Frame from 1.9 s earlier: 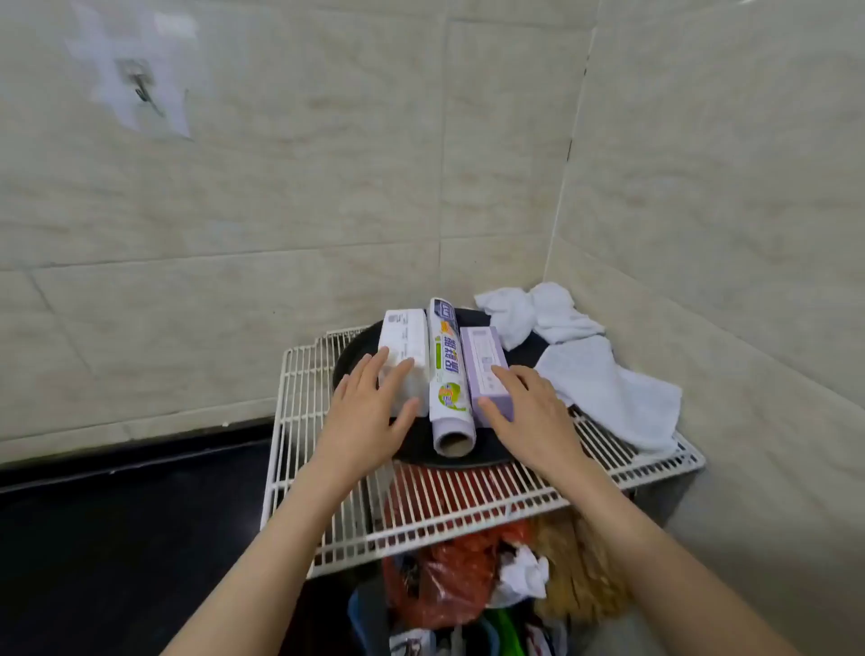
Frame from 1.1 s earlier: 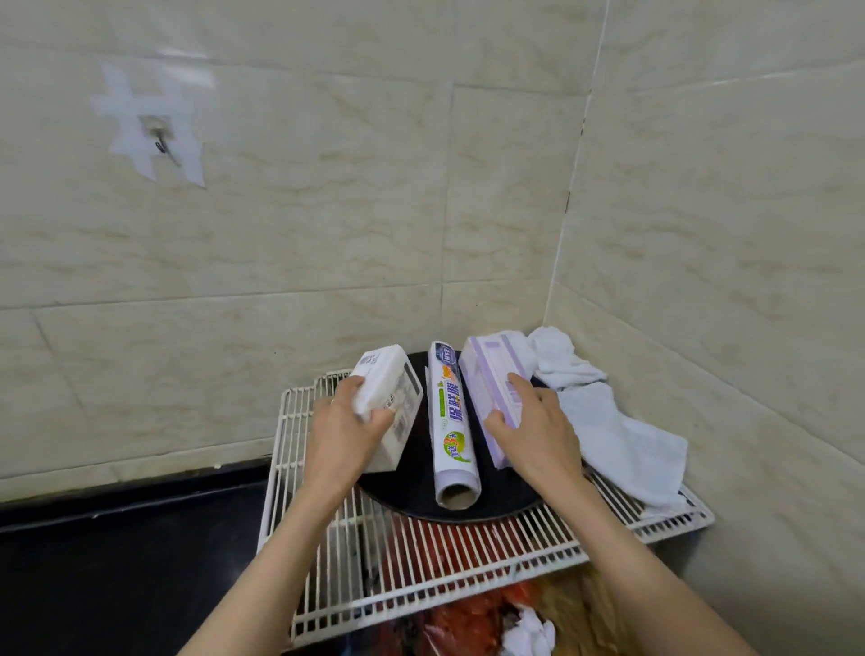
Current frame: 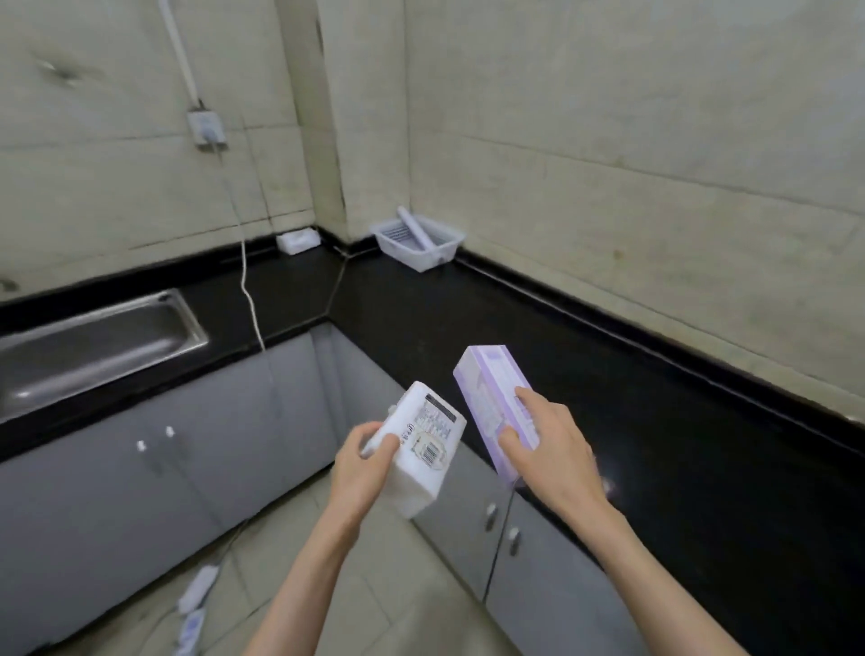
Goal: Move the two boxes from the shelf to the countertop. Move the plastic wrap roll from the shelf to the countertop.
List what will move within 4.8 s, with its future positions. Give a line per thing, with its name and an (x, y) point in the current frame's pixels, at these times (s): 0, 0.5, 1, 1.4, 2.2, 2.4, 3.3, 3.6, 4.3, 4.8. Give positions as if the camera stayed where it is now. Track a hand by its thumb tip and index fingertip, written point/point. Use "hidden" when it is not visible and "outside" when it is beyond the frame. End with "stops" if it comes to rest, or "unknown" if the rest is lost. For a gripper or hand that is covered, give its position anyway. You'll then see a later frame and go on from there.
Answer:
white tissue pack: (418, 446) (325, 356) (306, 289) (303, 263) (307, 240) (308, 235) hidden hidden hidden hidden
purple cardboard box: (497, 408) (387, 319) (363, 268) (363, 259) stops
left hand: (395, 436)/(394, 426) (304, 346)/(306, 345) (291, 283)/(293, 284) (291, 257)/(292, 260) (295, 258)/(302, 251) (303, 250)/(302, 245) (439, 280)/(455, 264) (537, 339)/(568, 322) outside outside
right hand: (508, 422)/(514, 383) (390, 323)/(398, 301) (365, 267)/(373, 256) (361, 258)/(370, 252) (362, 263)/(366, 253) (362, 263)/(367, 251) (465, 290)/(487, 277) (571, 375)/(616, 365) outside outside

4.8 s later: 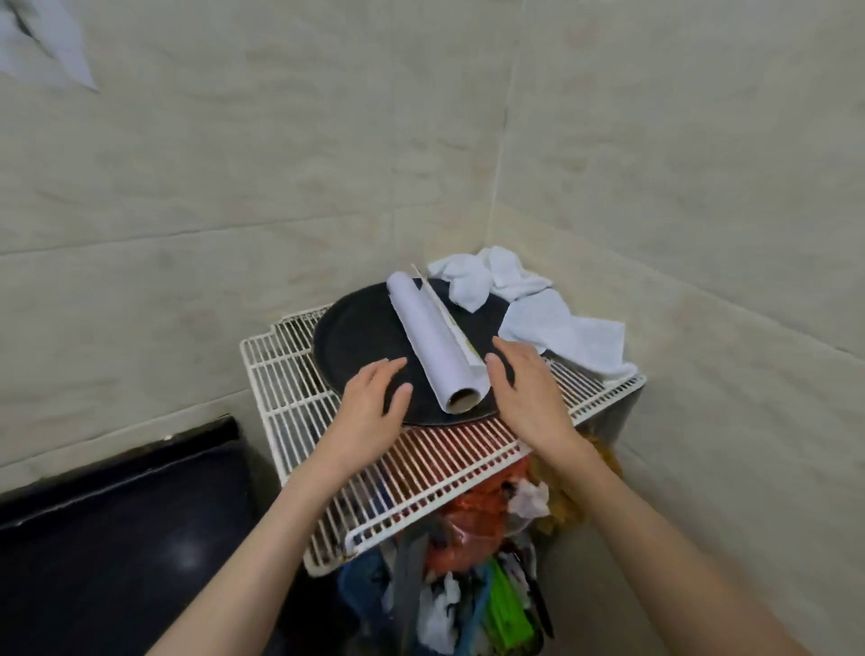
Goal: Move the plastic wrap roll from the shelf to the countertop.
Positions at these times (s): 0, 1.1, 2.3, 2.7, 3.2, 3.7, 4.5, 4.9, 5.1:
thick plastic wrap roll: (435, 342) (324, 361) hidden hidden hidden hidden hidden hidden hidden
printed plastic wrap sleeve: (456, 331) (352, 357) hidden hidden hidden hidden hidden hidden hidden
left hand: (407, 384)/(403, 355) (246, 339)/(303, 338) unknown
right hand: (488, 356)/(488, 342) (371, 408)/(340, 335) unknown

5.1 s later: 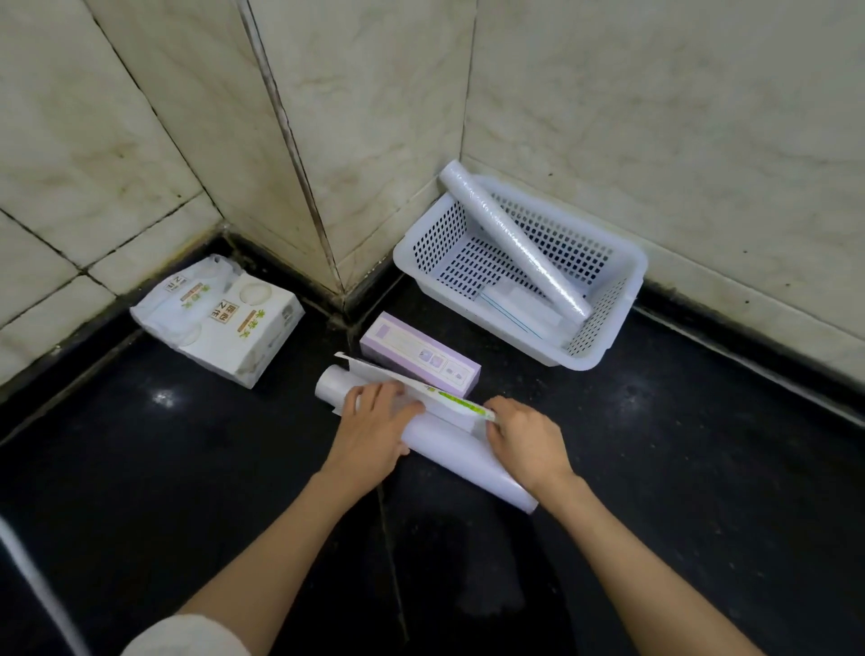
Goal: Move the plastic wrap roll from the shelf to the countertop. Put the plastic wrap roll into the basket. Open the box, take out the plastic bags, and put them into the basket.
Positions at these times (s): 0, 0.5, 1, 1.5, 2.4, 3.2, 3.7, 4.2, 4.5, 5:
purple cardboard box: (420, 354) (420, 354) (420, 354) (420, 354) (420, 354) (420, 354) (423, 374) (455, 390) (501, 399) (543, 465)
thick plastic wrap roll: (426, 436) (438, 417) (494, 403) (510, 349) (496, 229) (503, 227) (514, 242) stops
printed plastic wrap sleeve: (432, 394) (573, 342) (638, 437) (671, 442) stops
left hand: (400, 442)/(418, 403) (411, 446)/(411, 401) (487, 436)/(466, 385) (492, 375)/(506, 327) (469, 312)/(475, 302) (455, 317)/(471, 297) (396, 392)/(415, 334) (421, 409)/(428, 384) (466, 479)/(450, 401) (517, 483)/(504, 393)
right hand: (489, 413)/(486, 404) (662, 396)/(647, 403) (695, 470)/(705, 471) (566, 393)/(579, 330) (518, 269)/(537, 241) (524, 267)/(542, 248) (437, 417)/(447, 355) (506, 399)/(519, 349) (522, 403)/(528, 374) (534, 531)/(587, 447)

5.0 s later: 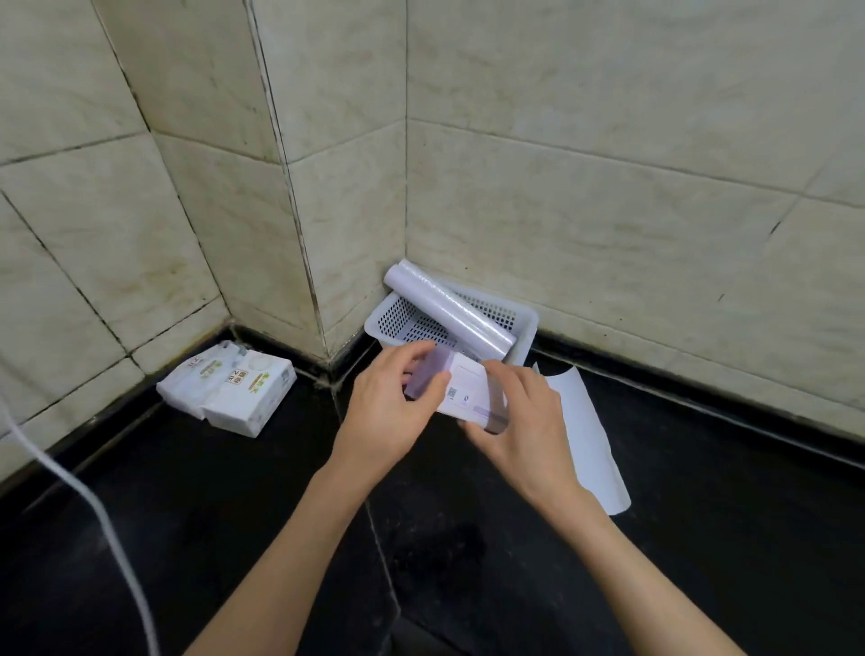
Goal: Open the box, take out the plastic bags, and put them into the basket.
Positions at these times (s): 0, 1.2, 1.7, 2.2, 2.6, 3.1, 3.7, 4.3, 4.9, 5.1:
purple cardboard box: (462, 388) (500, 374) (515, 369) (522, 380) (529, 385) (528, 393) (534, 385) (533, 452) (532, 464) (532, 464)
thick bundle of blue-striped zip bags: hidden hidden hidden (508, 380) (518, 381) (514, 390) (514, 372) (454, 380) (459, 396) (469, 382)
left hand: (442, 372)/(433, 338) (421, 329)/(413, 286) (475, 376)/(505, 360) (507, 384)/(517, 343) (518, 378)/(519, 370) (501, 392)/(506, 383) (501, 373)/(509, 372) (422, 364)/(425, 364) (427, 376)/(430, 375) (445, 360)/(447, 360)
right hand: (462, 421)/(479, 368) (506, 402)/(516, 347) (514, 393)/(530, 345) (527, 410)/(524, 352) (535, 407)/(528, 347) (530, 415)/(525, 355) (533, 406)/(536, 356) (524, 443)/(533, 416) (507, 380)/(504, 367) (473, 378)/(470, 372)

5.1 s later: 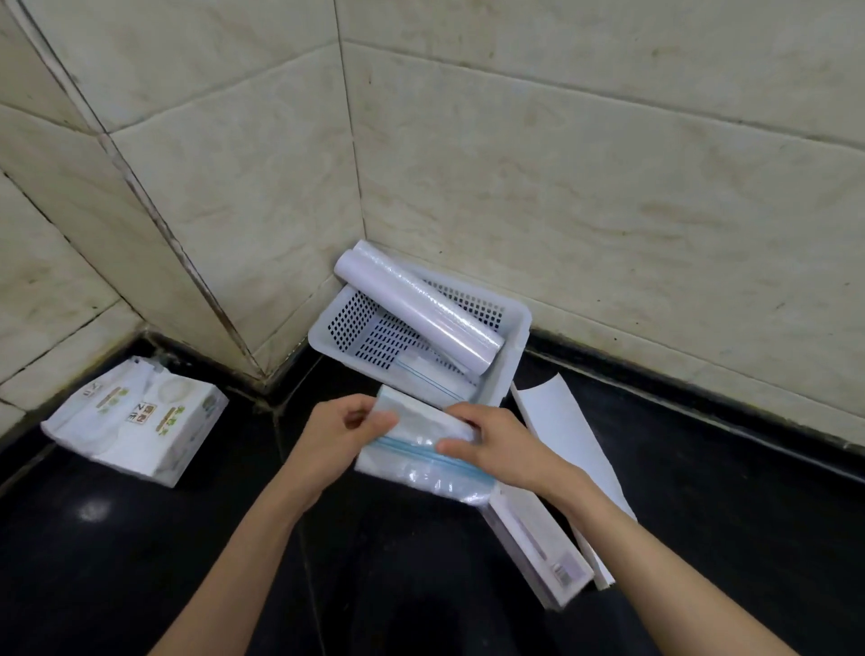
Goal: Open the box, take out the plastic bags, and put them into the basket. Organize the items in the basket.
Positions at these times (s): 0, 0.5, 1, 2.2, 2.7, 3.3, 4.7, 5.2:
white tissue pack: (165, 429) (165, 429) (165, 429) (140, 376) (121, 378) (114, 392) stops
thick plastic wrap roll: (416, 311) (416, 311) (416, 311) (416, 311) (416, 311) (416, 311) (415, 262) (411, 256)
thin plastic wrap roll: (431, 292) (431, 292) (431, 292) (431, 292) (431, 292) (431, 292) (426, 245) (397, 284)
thick bundle of blue-striped zip bags: (426, 449) (433, 371) (422, 370) stops
left hand: (394, 414)/(398, 413) (380, 392)/(381, 369) (367, 414)/(375, 369) (122, 418)/(77, 368) (99, 411)/(60, 370) (294, 390)/(292, 354) (398, 302)/(398, 277) (363, 290)/(363, 270)
right hand: (432, 442)/(430, 426) (435, 361)/(438, 352) (432, 365)/(441, 354) (253, 514)/(238, 445) (254, 512)/(238, 444) (375, 384)/(373, 345) (454, 290)/(464, 276) (430, 317)/(441, 298)

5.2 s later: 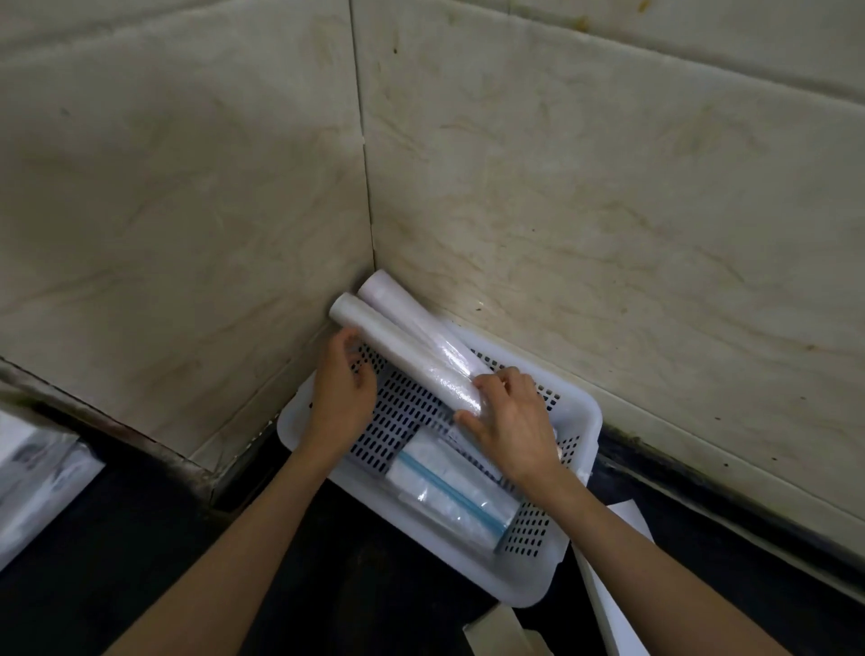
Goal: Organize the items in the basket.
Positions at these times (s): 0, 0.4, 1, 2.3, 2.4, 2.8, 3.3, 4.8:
thin plastic wrap roll: (412, 357) (413, 372) (421, 377) (431, 406) stops
thick bundle of blue-striped zip bags: (453, 490) (453, 490) (463, 500) (376, 393) (374, 394) (373, 395) (372, 395) (465, 493)
thin bundle of blue-striped zip bags: hidden hidden hidden (428, 465) (425, 469) (414, 478) (419, 487) (555, 433)
left hand: (363, 361)/(366, 330) (393, 403)/(402, 384) (441, 479)/(455, 453) (367, 407)/(363, 401) (367, 407)/(365, 399) (366, 407)/(363, 398) (365, 406)/(364, 398) (450, 491)/(450, 478)
right hand: (456, 407)/(474, 376) (462, 425)/(470, 390) (478, 425)/(481, 402) (443, 496)/(467, 449) (431, 489)/(463, 459) (408, 502)/(433, 469) (444, 488)/(460, 511) (572, 445)/(566, 449)

